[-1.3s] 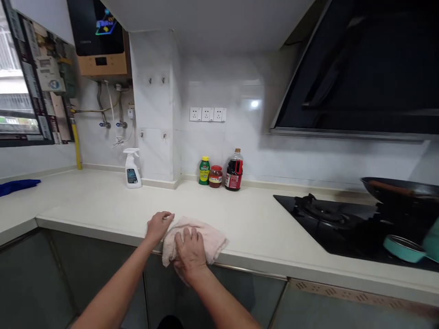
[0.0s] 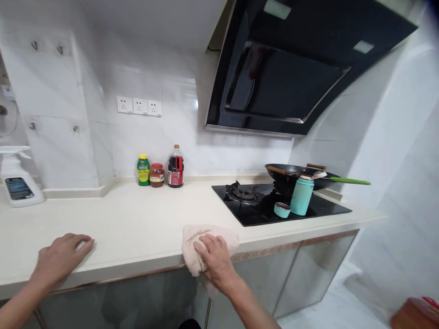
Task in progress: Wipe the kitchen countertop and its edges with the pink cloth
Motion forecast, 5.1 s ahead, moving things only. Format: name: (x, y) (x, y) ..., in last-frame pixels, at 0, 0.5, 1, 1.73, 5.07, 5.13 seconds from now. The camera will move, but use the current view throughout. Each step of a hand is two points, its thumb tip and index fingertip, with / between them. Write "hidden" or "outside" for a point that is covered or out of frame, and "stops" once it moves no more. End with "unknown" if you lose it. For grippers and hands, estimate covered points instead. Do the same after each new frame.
pink cloth: (206, 247) (281, 238) (265, 234) (274, 236) (158, 218) (165, 213)
right hand: (205, 266)/(196, 244) (281, 248)/(273, 227) (265, 246)/(259, 231) (276, 250)/(265, 228) (146, 218)/(144, 209) (157, 210)/(156, 204)

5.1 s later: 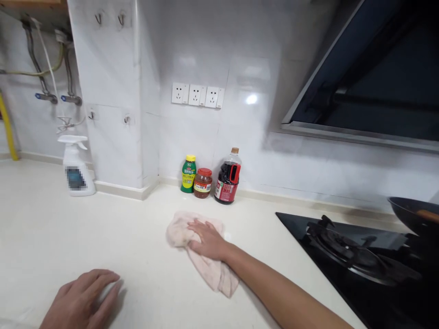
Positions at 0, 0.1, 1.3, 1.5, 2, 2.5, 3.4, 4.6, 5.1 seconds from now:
pink cloth: (202, 249) (212, 242) (317, 318) (245, 296) outside outside outside (257, 244) (196, 222)
right hand: (187, 246)/(185, 229) (201, 235)/(200, 222) (267, 273)/(276, 259) (212, 277)/(222, 252) outside/(187, 315) outside outside (238, 224)/(245, 218) (180, 211)/(187, 202)

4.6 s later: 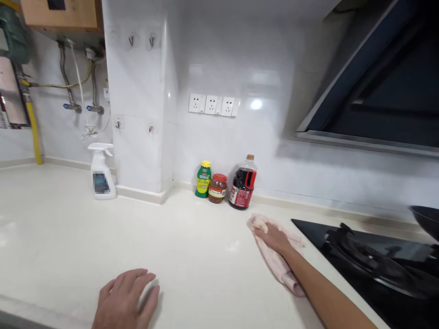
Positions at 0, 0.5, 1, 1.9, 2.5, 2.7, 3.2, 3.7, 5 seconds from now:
pink cloth: (278, 250) (213, 227) (162, 246) (287, 265) (193, 291) (168, 325) outside outside outside
right hand: (257, 230)/(263, 224) (198, 216)/(203, 207) (139, 246)/(142, 228) (271, 256)/(272, 249) (165, 282)/(173, 252) outside/(146, 292) outside/(302, 300) (193, 322)/(203, 282) outside

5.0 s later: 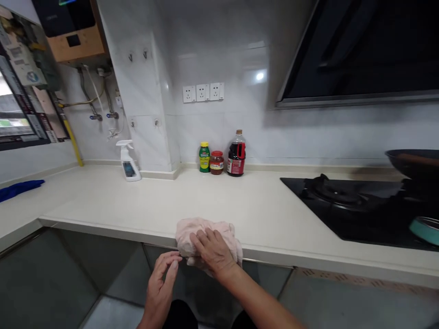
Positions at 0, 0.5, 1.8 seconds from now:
pink cloth: (207, 240) (310, 253) (214, 247)
left hand: (176, 263)/(181, 264) (214, 277)/(216, 279) (206, 295)/(208, 285)
right hand: (199, 247)/(191, 236) (308, 267)/(299, 246) (208, 258)/(200, 237)

